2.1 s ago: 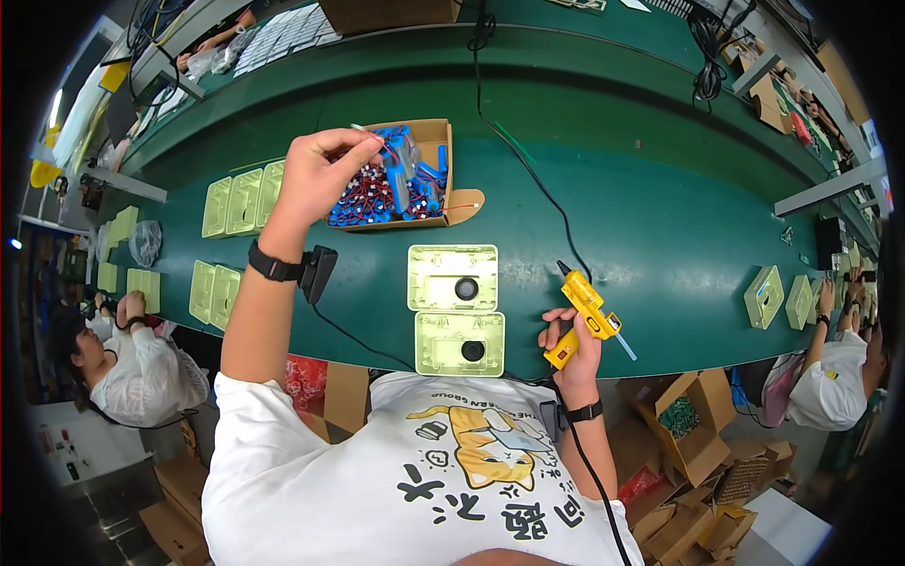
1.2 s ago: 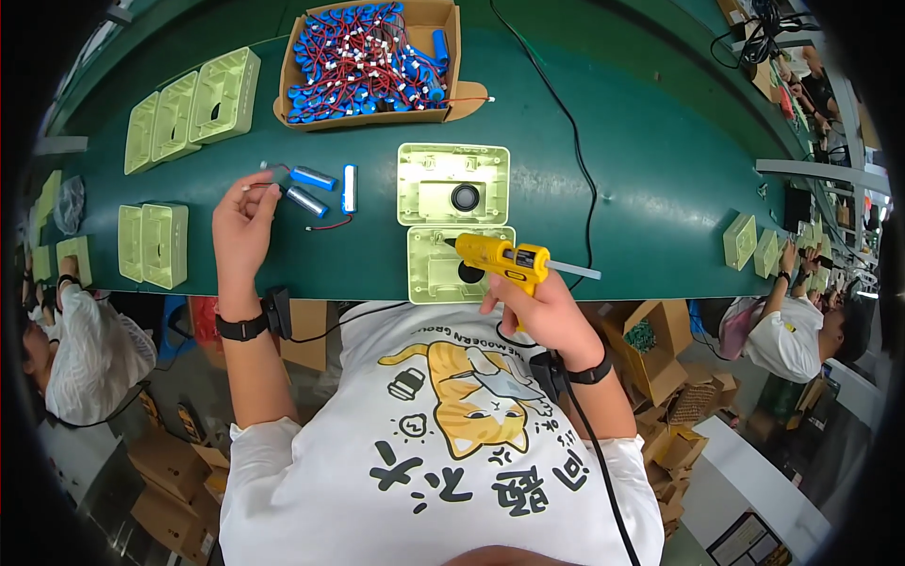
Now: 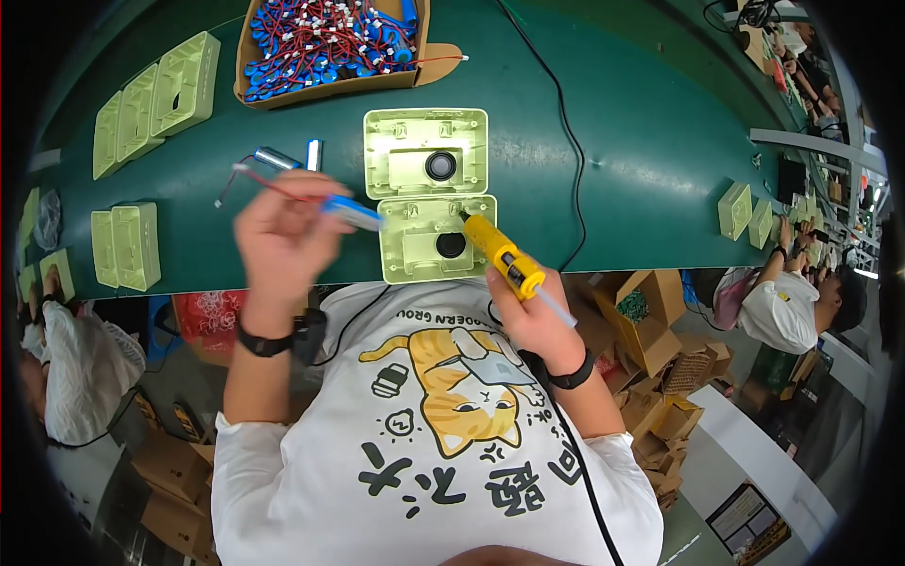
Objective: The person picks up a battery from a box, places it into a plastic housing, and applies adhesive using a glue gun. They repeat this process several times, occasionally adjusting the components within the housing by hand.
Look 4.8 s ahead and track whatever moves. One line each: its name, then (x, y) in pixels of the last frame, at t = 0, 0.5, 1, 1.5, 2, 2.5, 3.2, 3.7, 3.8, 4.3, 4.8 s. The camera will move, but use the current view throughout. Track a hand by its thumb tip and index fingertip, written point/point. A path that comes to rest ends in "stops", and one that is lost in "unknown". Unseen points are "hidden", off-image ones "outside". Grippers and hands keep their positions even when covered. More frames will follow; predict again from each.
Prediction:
yellow glue gun: (502, 255) (484, 262) (505, 266) (517, 264) (514, 264) (508, 263) (540, 254) (499, 257) (496, 253) (501, 254) (505, 255)
light green plastic housing: (437, 238) (437, 238) (437, 238) (437, 238) (437, 238) (450, 240) (475, 236) (473, 239) (475, 238) stops
blue battery with wire: (352, 214) (432, 214) (448, 218) (450, 220) (448, 214) (447, 212) (468, 208) stops
left hand: (335, 212)/(332, 183) (422, 235)/(428, 227) (426, 236)/(431, 231) (419, 243)/(427, 235) (417, 255)/(438, 231) (420, 278)/(438, 235) (445, 281)/(457, 236) (438, 279)/(428, 210) (438, 277)/(430, 207) stops
right hand: (488, 277)/(492, 274) (484, 289)/(500, 291) (494, 287)/(499, 280) (502, 280)/(501, 276) (499, 280)/(496, 273) (495, 281)/(499, 272) (521, 270)/(518, 258) (491, 277)/(490, 274) (485, 274)/(487, 274) (485, 277)/(491, 276) (490, 280)/(495, 282)

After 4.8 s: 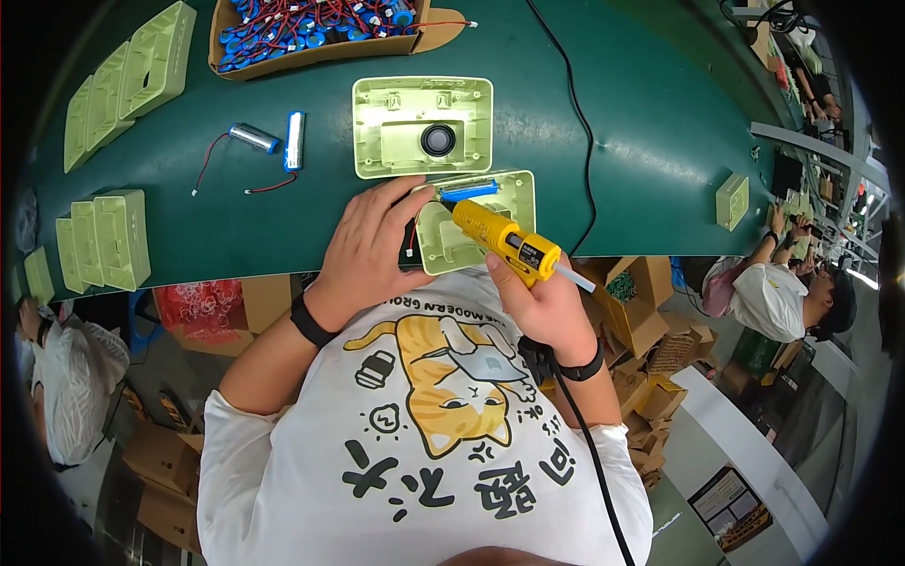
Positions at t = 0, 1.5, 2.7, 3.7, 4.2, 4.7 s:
yellow glue gun: (503, 238) (629, 260) (480, 177) (493, 184) (502, 210) (496, 211)
light green plastic housing: (475, 222) (714, 170) stops
light green plastic housing: (421, 126) (421, 126) (427, 193) stops
blue battery with wire: (294, 141) (294, 141) (294, 141) (294, 141) (305, 145) (308, 170)
left hand: (430, 262)/(431, 188) (424, 172)/(441, 95) (404, 235)/(367, 150) (398, 233)/(363, 150) (306, 164)/(301, 135) (316, 185)/(302, 169)
right hand: (488, 265)/(492, 267) (625, 285)/(598, 280) (459, 198)/(449, 203) (481, 201)/(466, 203) (485, 231)/(485, 226) (485, 233)/(489, 230)

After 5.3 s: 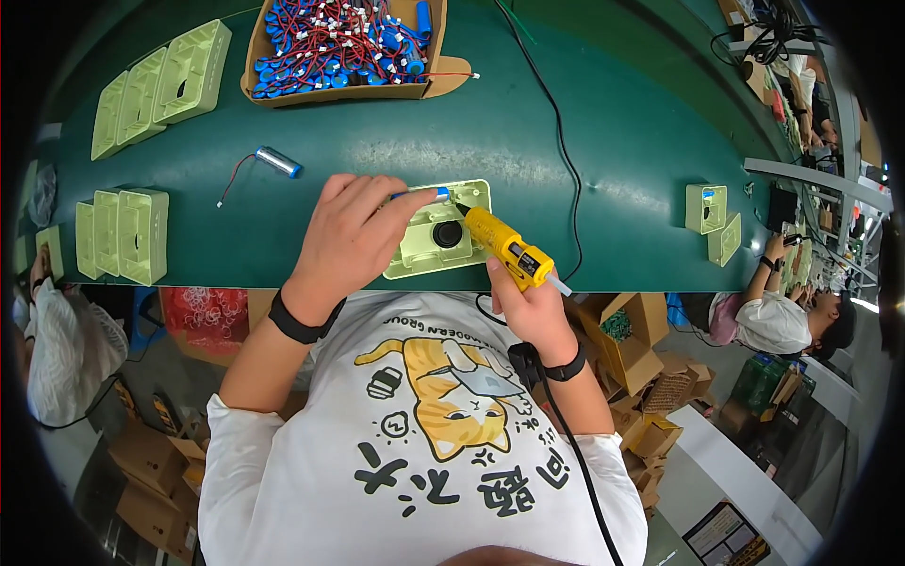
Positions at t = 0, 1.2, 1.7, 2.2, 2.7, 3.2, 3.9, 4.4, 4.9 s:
yellow glue gun: (506, 246) (502, 253) (511, 254) (516, 256) (480, 244) (491, 247) (486, 246) (476, 246) (484, 247)
light green plastic housing: (433, 226) (433, 228) (436, 239) (435, 241) (454, 232) stops
blue battery with wire: (423, 195) (433, 202) (432, 214) (434, 216) (448, 204) stops
left hand: (409, 212)/(423, 195) (407, 261)/(417, 211) (418, 294)/(426, 223) (414, 290)/(413, 233) (427, 276)/(413, 222) (407, 228)/(400, 221) (415, 246)/(408, 241) (414, 253)/(410, 246) (425, 288)/(414, 248)
right hand: (488, 264)/(484, 261) (479, 267)/(477, 260) (492, 269)/(486, 254) (498, 272)/(495, 259) (465, 264)/(472, 256) (476, 271)/(483, 268) (472, 266)/(478, 258) stops

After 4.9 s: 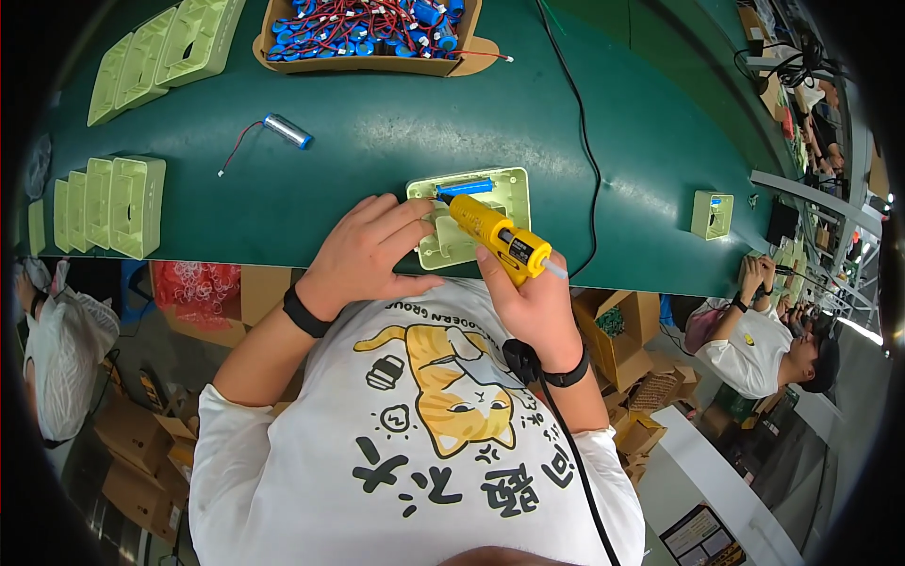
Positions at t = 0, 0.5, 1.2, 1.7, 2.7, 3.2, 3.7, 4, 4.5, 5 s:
yellow glue gun: (498, 235) (494, 236) (489, 237) (504, 241) (593, 280) (617, 263) (593, 208) stops
light green plastic housing: (468, 216) (468, 216) (465, 215) (465, 214) (601, 166) (709, 163) stops
blue battery with wire: (465, 187) (465, 187) (465, 187) (465, 187) (615, 153) (715, 162) (715, 162) (715, 162) hidden hidden
pair of light green housings: (124, 205) (124, 205) (124, 205) (124, 205) (124, 205) (124, 205) (126, 196) (150, 191) (158, 198) (350, 221)
left hand: (432, 273)/(425, 231) (435, 272)/(426, 228) (431, 261)/(418, 218) (430, 266)/(419, 205) (572, 201)/(608, 153) (368, 144)/(377, 100) (122, 199)/(105, 190) (137, 200)/(136, 179) (144, 222)/(147, 211) (329, 235)/(319, 223)
right hand: (479, 252)/(484, 239) (473, 254)/(479, 241) (471, 256)/(476, 244) (485, 256)/(493, 242) (584, 301)/(559, 296) (610, 278)/(587, 273) (586, 214)/(568, 213) stops

